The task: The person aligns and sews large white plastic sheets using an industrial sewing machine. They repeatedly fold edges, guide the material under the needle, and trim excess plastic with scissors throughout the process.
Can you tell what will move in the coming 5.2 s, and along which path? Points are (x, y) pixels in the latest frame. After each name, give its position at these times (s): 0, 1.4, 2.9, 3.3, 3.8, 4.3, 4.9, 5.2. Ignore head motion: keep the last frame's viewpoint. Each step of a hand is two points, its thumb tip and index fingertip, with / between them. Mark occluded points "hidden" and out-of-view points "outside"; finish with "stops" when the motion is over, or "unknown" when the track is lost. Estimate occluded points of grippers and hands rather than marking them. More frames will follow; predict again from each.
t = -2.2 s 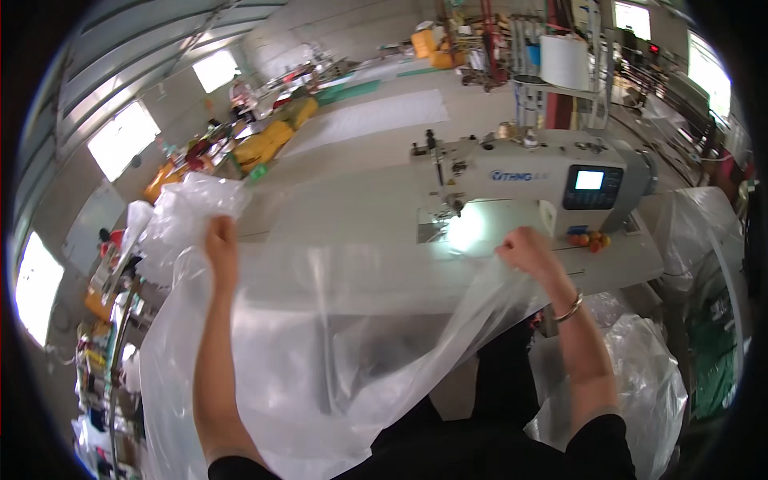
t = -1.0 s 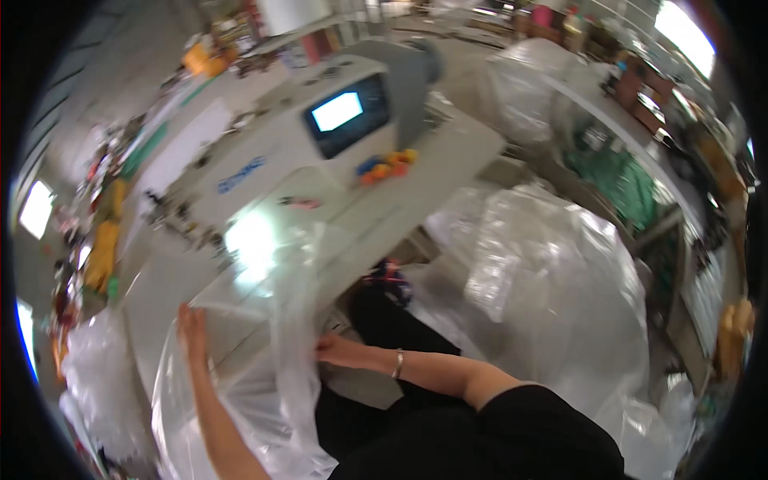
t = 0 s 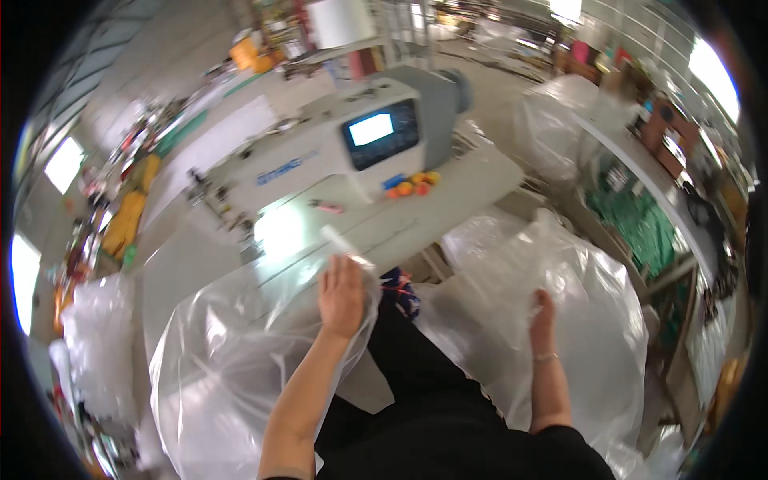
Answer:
large translucent white plastic sheet: (240, 366) (201, 435) (211, 411) (211, 407) (210, 413) (191, 415) stops
translucent plastic panel: (540, 312) (251, 415) (220, 425) (220, 438) (215, 451) (201, 442) (221, 447) (212, 425)
left hand: (370, 289)/(359, 261) (207, 310)/(204, 300) (234, 294)/(221, 279) (237, 297)/(227, 276) (222, 290)/(217, 287) (135, 267)/(132, 265) (107, 270)/(104, 271) (95, 270)/(91, 268)
right hand: (540, 296)/(538, 292) (338, 358)/(336, 354) (251, 289)/(244, 263) (246, 282)/(244, 281) (241, 305)/(241, 289) (273, 349)/(270, 326) (238, 399)/(206, 388) (224, 421)/(205, 415)

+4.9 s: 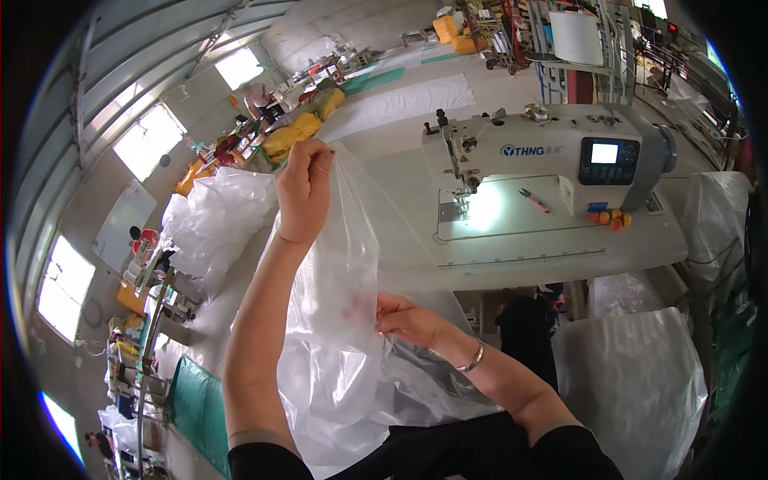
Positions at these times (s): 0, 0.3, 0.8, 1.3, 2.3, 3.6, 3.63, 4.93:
large translucent white plastic sheet: (326, 318) (329, 321) (339, 318) (359, 326) (370, 320) (376, 322) (376, 323) (358, 308)
translucent plastic panel: (420, 360) (421, 334) (449, 363) (431, 328) (459, 344) (464, 352) stops
left hand: (328, 152)/(322, 150) (314, 144)/(310, 141) (266, 185)/(260, 181) (456, 229)/(450, 226) (466, 229)/(462, 238) (466, 226)/(458, 233) (467, 226)/(460, 233) (464, 248)/(466, 226)
right hand: (381, 326)/(354, 302) (349, 339)/(332, 325) (448, 283)/(456, 285) (456, 387)/(454, 393) (471, 250)/(471, 234) (469, 245)/(468, 237) (469, 245)/(469, 237) (473, 221)/(468, 219)

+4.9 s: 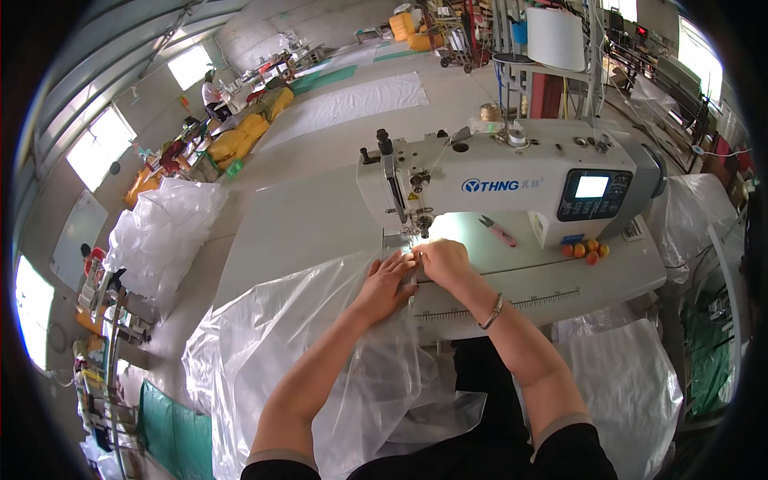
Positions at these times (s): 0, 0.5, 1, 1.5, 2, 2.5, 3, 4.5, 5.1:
large translucent white plastic sheet: (300, 360) (301, 353) (303, 349) (314, 359) (299, 374) (284, 410) (294, 411) (296, 390) (304, 365)
translucent plastic panel: (420, 402) (419, 401) (421, 398) (430, 399) (407, 425) (425, 432) (422, 419) (408, 430) (404, 411)
left hand: (414, 287)/(416, 261) (415, 280)/(416, 260) (414, 285)/(413, 262) (412, 303)/(401, 273) (321, 443)/(318, 440) (279, 466)/(290, 462) (370, 445)/(373, 436) (417, 457)/(412, 457) (294, 413)/(246, 387)
right hand: (425, 254)/(419, 250) (436, 218)/(439, 221) (434, 219)/(436, 226) (456, 304)/(453, 315) (397, 368)/(392, 354) outside (404, 420)/(412, 404) (425, 316)/(426, 312) (426, 358)/(426, 334)

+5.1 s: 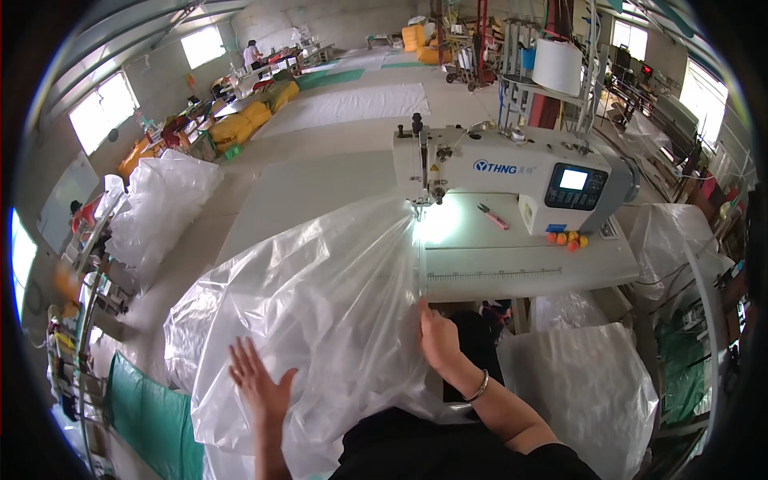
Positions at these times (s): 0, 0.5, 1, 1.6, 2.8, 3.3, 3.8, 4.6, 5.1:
large translucent white plastic sheet: (306, 324) (326, 285) (323, 291) (299, 296) (295, 341) (298, 348) (304, 355) (300, 359) (295, 340)
translucent plastic panel: (402, 372) (408, 347) (411, 335) (414, 341) (452, 351) (452, 351) (452, 351) (422, 377) (380, 352)
left hand: (290, 373)/(246, 340) (251, 259)/(254, 258) (312, 246)/(308, 223) (348, 347)/(330, 338) (266, 390)/(258, 376) (322, 411)/(311, 388) (392, 408)/(393, 399) (400, 413)/(407, 403) (413, 410)/(423, 399)
right hand: (422, 324)/(424, 301) (418, 272)/(421, 270) (416, 237)/(421, 236) (462, 351)/(463, 342) (367, 450)/(358, 432) (382, 455)/(391, 461) (419, 429)/(426, 421) (414, 414)/(406, 404) (376, 384)/(369, 377)

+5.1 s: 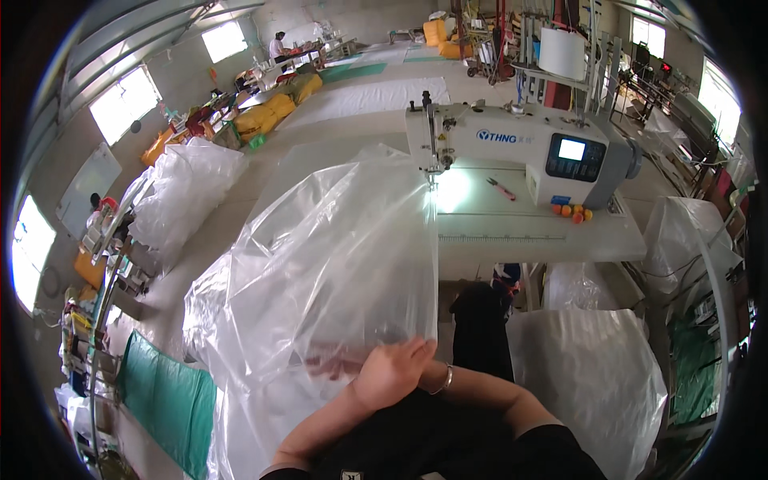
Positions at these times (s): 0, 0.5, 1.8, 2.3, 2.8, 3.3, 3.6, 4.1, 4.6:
large translucent white plastic sheet: (312, 288) (320, 278) (327, 251) (322, 253) (325, 240) (325, 238) (323, 239) (322, 231) (318, 233)
translucent plastic panel: (390, 300) (392, 288) (392, 247) (382, 244) (379, 230) (374, 227) (371, 227) (369, 216) (367, 217)
left hand: (418, 358)/(428, 346) (416, 378)/(428, 360) (432, 270)/(433, 266) (434, 245)/(441, 235) (426, 222)/(433, 217) (426, 224)/(430, 220) (423, 235)/(429, 226) (421, 210)/(426, 203) (422, 207)/(427, 199)
right hand: (385, 340)/(379, 334) (438, 221)/(444, 220) (439, 212)/(441, 212) (442, 253)/(443, 248) (433, 243)/(436, 243) (438, 232)/(437, 233) (435, 243)/(435, 236) (432, 218)/(433, 213) (432, 214)/(434, 203)

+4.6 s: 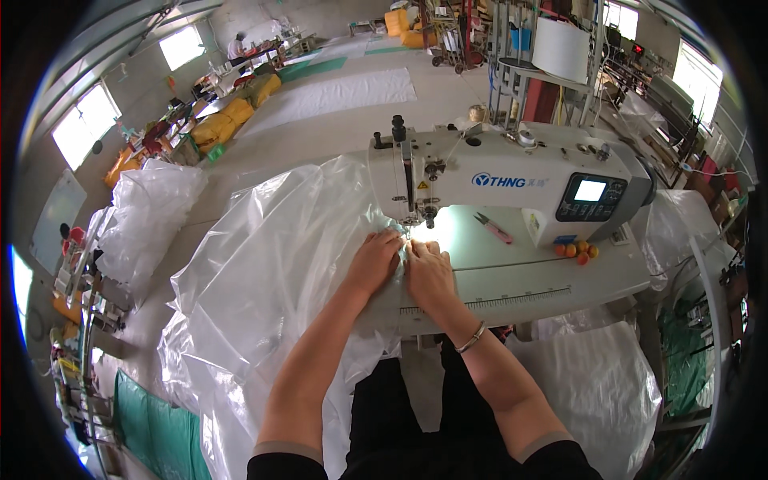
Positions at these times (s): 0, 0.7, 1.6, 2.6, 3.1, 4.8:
large translucent white plastic sheet: (276, 300) (290, 302) (282, 350) (262, 337) (256, 346) (297, 366)
translucent plastic panel: (330, 276) (349, 290) (364, 317) (367, 368) (335, 346) (383, 362)
left hand: (395, 253)/(401, 241) (304, 256)/(307, 233) (354, 470)/(366, 448) (228, 403)/(218, 386) (188, 343)/(183, 335) (284, 347)/(281, 342)
right hand: (409, 262)/(410, 247) (413, 250)/(420, 254) (399, 366)/(405, 357) (389, 348)/(402, 331) (365, 416)/(368, 413) (422, 240)/(432, 239)

